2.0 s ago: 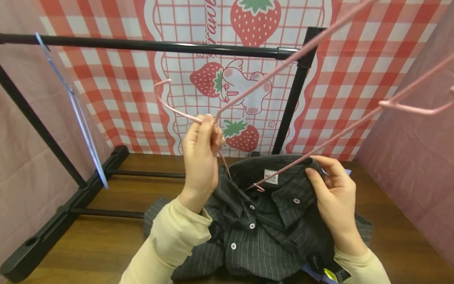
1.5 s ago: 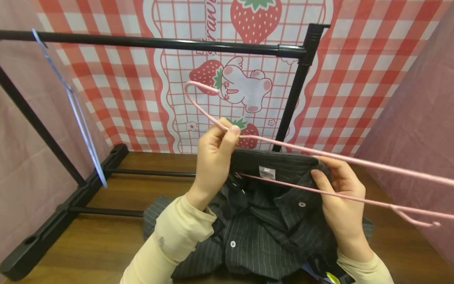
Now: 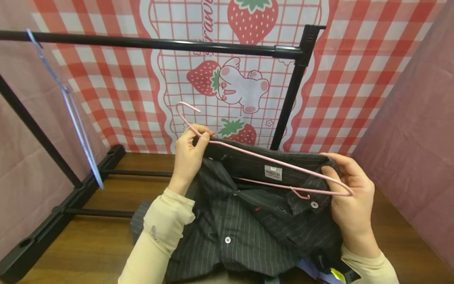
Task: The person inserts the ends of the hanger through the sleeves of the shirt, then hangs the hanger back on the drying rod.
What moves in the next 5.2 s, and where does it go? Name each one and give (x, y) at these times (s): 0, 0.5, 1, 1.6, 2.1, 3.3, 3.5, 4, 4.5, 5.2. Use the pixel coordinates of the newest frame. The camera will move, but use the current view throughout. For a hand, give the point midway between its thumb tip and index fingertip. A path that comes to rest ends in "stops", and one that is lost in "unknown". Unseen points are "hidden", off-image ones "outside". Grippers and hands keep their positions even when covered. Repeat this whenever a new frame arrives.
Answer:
pink hanger: (213, 142) (201, 141) (196, 142) (215, 150) (239, 163) (253, 145) (265, 138) (275, 132) (277, 132) (274, 137)
dark pinstriped shirt: (248, 221) (245, 218) (243, 217) (241, 220) (242, 224) (241, 220) (241, 219) (241, 216) stops
left hand: (214, 133) (203, 133) (198, 134) (218, 139) (242, 155) (218, 154) (219, 159) (239, 180) (209, 136) (192, 151)
right hand: (327, 160) (328, 158) (334, 159) (309, 163) (273, 166) (281, 157) (291, 152) (300, 148) stops

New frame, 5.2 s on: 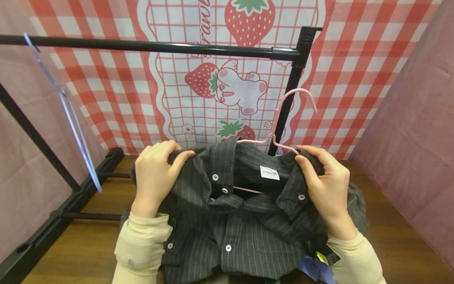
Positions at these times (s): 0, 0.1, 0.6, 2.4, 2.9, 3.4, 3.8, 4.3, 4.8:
pink hanger: (272, 138) (268, 137) (247, 122) (144, 94) (123, 84) (97, 68) (100, 73) (119, 78) (114, 71)
dark pinstriped shirt: (240, 217) (238, 217) (235, 214) (171, 215) (155, 203) (144, 191) (135, 187) (135, 183) (127, 179)
left hand: (190, 153) (186, 152) (166, 148) (42, 155) (21, 152) outside (13, 143) (41, 137) (31, 125)
right hand: (300, 151) (300, 151) (311, 151) (271, 172) (248, 184) (237, 182) (224, 184) (213, 186) (206, 184)

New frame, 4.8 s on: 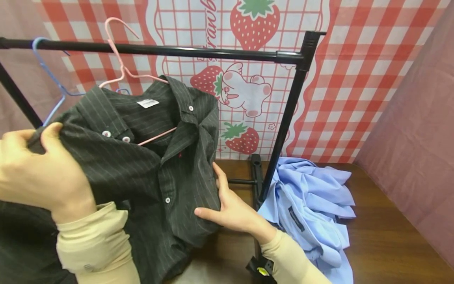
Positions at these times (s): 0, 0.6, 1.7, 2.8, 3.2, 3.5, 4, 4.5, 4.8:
pink hanger: (125, 73) (115, 75) (131, 95) stops
dark pinstriped shirt: (135, 177) (131, 175) (143, 186) (127, 188) stops
left hand: (48, 124) (53, 126) (88, 147) (208, 149) (241, 153) (271, 176) (290, 198) (290, 205) (288, 204)
right hand: (211, 184) (195, 201) (219, 192) (285, 181) (295, 185) (300, 194) (302, 202) (299, 209) (299, 215)

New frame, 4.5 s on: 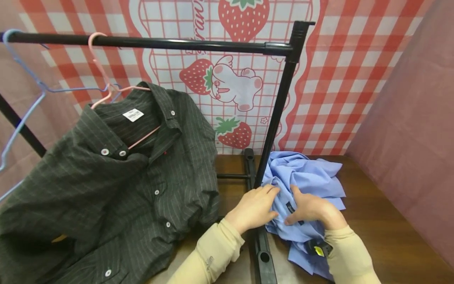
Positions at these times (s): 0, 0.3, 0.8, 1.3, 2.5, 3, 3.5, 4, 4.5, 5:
light blue shirt: (297, 201) (294, 202) (292, 205) (289, 206) (278, 212) (253, 200) (238, 201) (243, 210) (245, 214) (245, 218)
left hand: (282, 200) (281, 198) (284, 193) (279, 188) (250, 167) (219, 146) (214, 147) (221, 148) (212, 154) (205, 145)
right hand: (292, 203) (292, 209) (303, 209) (304, 207) (304, 171) unknown

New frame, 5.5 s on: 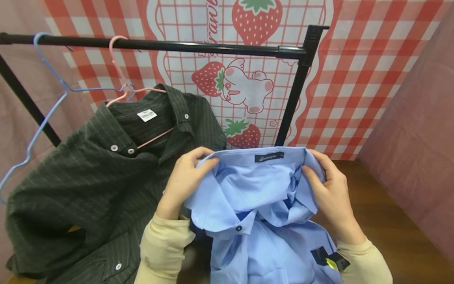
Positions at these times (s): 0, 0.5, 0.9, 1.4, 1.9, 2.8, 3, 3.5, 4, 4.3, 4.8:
light blue shirt: (259, 217) (258, 212) (252, 208) (258, 204) (267, 200) (265, 208) (266, 213) (265, 218) stops
left hand: (222, 158) (211, 143) (204, 126) (203, 117) (215, 127) (236, 158) (243, 165) (246, 165) (237, 157) (233, 156) (232, 167)
right hand: (307, 159) (294, 166) (276, 174) (292, 166) (313, 140) (301, 155) (300, 158) (290, 174) (297, 166) (302, 160) (306, 160)

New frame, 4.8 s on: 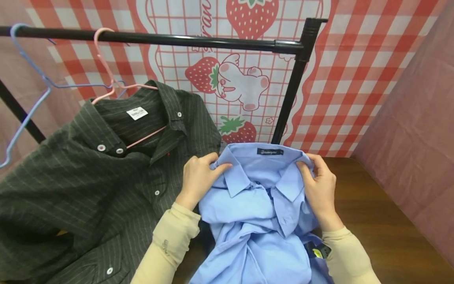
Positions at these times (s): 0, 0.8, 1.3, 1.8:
left hand: (227, 167) (200, 142) (119, 119) (35, 109)

